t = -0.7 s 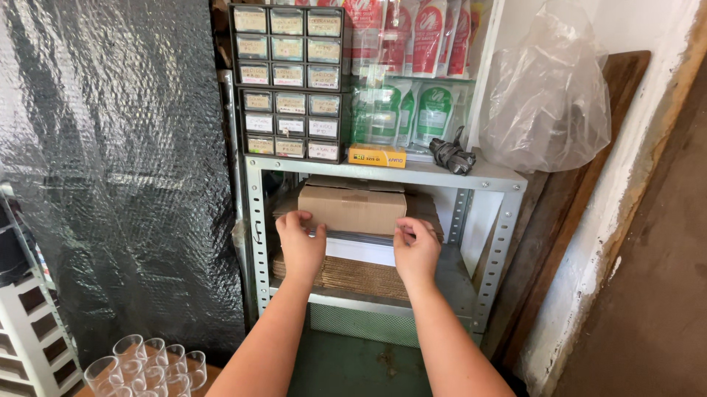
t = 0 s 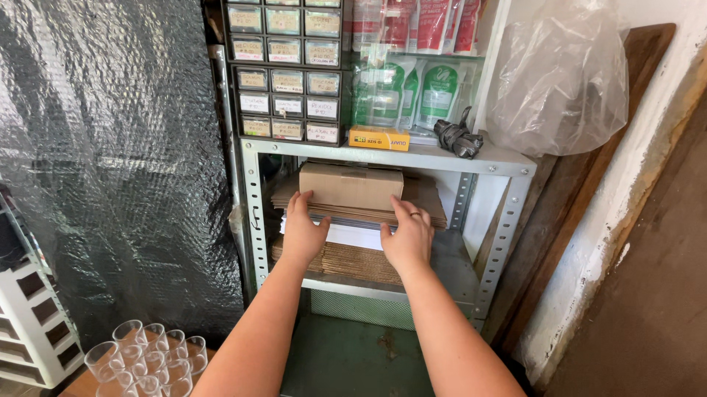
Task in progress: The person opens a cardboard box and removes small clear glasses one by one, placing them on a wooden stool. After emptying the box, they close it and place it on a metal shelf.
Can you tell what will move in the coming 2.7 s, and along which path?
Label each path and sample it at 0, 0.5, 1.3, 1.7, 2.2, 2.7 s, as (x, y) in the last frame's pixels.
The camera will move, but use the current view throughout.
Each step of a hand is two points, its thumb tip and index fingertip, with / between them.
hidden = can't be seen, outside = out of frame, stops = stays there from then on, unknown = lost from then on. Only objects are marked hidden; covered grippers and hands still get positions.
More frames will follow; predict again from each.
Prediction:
left hand: (328, 221)/(310, 196) (332, 228)/(307, 197) outside/(305, 381) outside outside outside
right hand: (384, 226)/(392, 200) (379, 233)/(390, 206) (297, 376)/(290, 371) outside outside outside

